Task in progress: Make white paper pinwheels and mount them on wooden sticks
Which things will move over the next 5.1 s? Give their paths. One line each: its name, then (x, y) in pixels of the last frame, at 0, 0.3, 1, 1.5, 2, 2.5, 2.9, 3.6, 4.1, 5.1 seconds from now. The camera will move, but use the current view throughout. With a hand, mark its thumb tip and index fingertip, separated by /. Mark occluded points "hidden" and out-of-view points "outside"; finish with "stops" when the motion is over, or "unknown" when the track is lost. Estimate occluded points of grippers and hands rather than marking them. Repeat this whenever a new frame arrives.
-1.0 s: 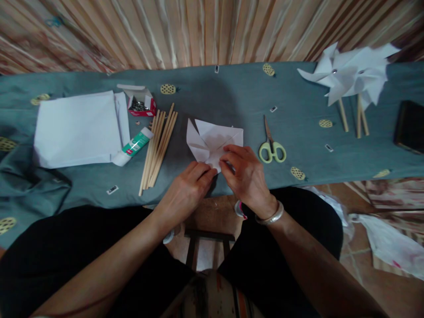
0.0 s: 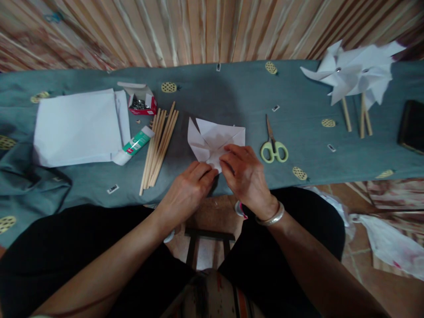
left hand: (213, 180)/(218, 173) (213, 180)/(218, 174) (213, 179)/(218, 174) (213, 179)/(216, 175) (212, 180)/(216, 175) (212, 179)/(215, 175) (212, 179)/(215, 176) (211, 179)/(215, 175) (196, 167)/(202, 164) (211, 178)/(212, 172)
right hand: (223, 163)/(218, 165) (222, 163)/(215, 160) (221, 163)/(213, 159) (219, 165)/(211, 158) (219, 167)/(211, 155) (220, 166)/(212, 154) (218, 166)/(210, 156) (236, 155)/(224, 138) (247, 143)/(241, 125) (242, 155)/(233, 148)

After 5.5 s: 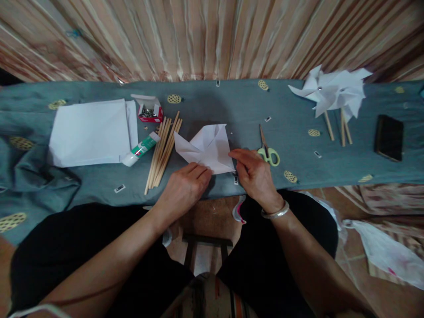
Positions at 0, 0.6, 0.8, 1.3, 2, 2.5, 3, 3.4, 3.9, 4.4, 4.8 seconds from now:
right hand: (240, 162)/(225, 156) (230, 171)/(219, 162) (227, 171)/(220, 168) (220, 168)/(218, 167) (217, 168)/(215, 164) (218, 167)/(214, 164) (217, 167)/(211, 166) stops

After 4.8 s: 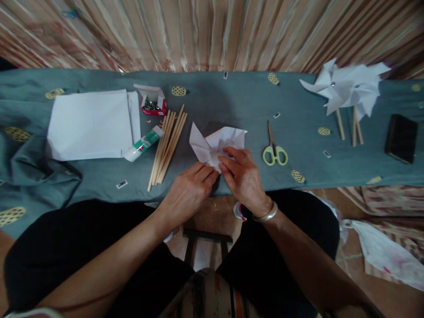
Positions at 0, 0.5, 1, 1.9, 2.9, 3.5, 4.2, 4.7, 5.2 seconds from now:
left hand: (213, 181)/(218, 175) (212, 182)/(217, 175) (212, 181)/(216, 176) (193, 164)/(201, 159) (201, 170)/(209, 163) (217, 181)/(218, 171) (211, 173)/(217, 167) (213, 173)/(218, 165) (211, 174)/(218, 163)
right hand: (222, 165)/(215, 163) (222, 167)/(215, 160) (222, 168)/(214, 158) (218, 168)/(212, 157) (224, 167)/(214, 154) (238, 161)/(229, 148) (243, 148)/(239, 141) (229, 165)/(226, 157) (226, 164)/(222, 155)

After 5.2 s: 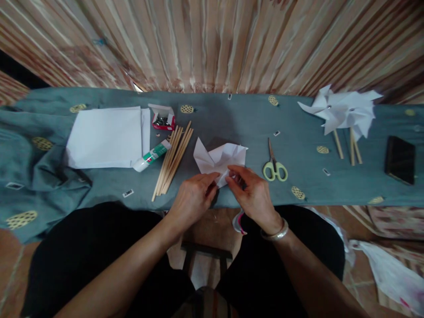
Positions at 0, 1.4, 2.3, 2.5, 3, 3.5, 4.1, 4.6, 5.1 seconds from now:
partly folded white paper pinwheel: (220, 161) (217, 170) (221, 167) (219, 167) (217, 168) stops
green and white glue stick: (154, 155) (174, 150) (242, 160) (238, 161) (231, 159) (229, 155) (227, 160) (238, 157) (251, 157)
white glue stick cap: (140, 165) (157, 166) hidden hidden hidden hidden hidden hidden (206, 182)
left hand: (214, 187)/(221, 177) (168, 169)/(169, 156) (216, 191)/(222, 184) (217, 192)/(222, 186) (217, 192)/(221, 186) (217, 192)/(220, 186) (218, 192)/(220, 185) (217, 192)/(219, 186) (215, 186)/(216, 170)
right hand: (229, 178)/(226, 169) (235, 178)/(237, 158) (231, 164)/(233, 160) (227, 165)/(230, 161) (218, 166)/(223, 162) (215, 163)/(224, 162) (216, 168)/(220, 165) (227, 156)/(235, 163) (251, 155)/(248, 152)

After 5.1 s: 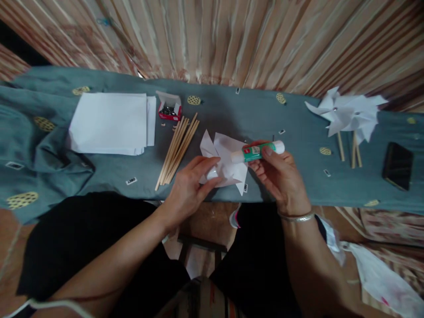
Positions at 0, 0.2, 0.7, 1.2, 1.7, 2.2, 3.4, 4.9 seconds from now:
partly folded white paper pinwheel: (226, 159) (226, 159) (226, 159) (226, 159) (226, 159) (226, 159) (235, 161) (229, 162)
green and white glue stick: (258, 151) (243, 160) (236, 165) (221, 170) (171, 154) (151, 153) stops
white glue stick cap: (212, 173) (207, 170) (211, 171) (200, 178) (151, 166) (133, 162) stops
left hand: (220, 177)/(221, 163) (217, 174)/(215, 157) (218, 177)/(218, 160) (206, 183)/(210, 169) (163, 167)/(163, 156) (155, 161)/(144, 139) (225, 155)/(223, 159) (220, 157)/(225, 160)
right hand: (260, 148)/(255, 146) (245, 160)/(243, 155) (234, 168)/(233, 160) (216, 174)/(215, 168) (231, 151)/(228, 141) (245, 143)/(237, 131) (248, 159)/(238, 148) (238, 166)/(226, 159)

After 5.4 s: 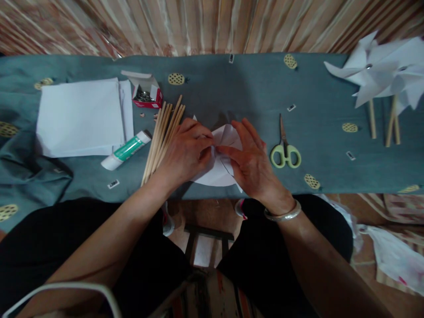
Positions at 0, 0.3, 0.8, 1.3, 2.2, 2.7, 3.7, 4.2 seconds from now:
partly folded white paper pinwheel: (217, 156) (217, 155) (214, 153) (215, 153) (221, 157) (219, 150) stops
left hand: (210, 148)/(217, 152) (210, 150)/(217, 152) (201, 160)/(209, 158) (209, 160)/(216, 155) (212, 159)/(217, 158) stops
right hand: (231, 158)/(216, 151) (226, 157)/(215, 154) (221, 158)/(205, 150) (228, 153)/(216, 152) (233, 180)/(227, 173) (226, 163)/(224, 165) (218, 159)/(220, 157) (216, 159)/(220, 158)

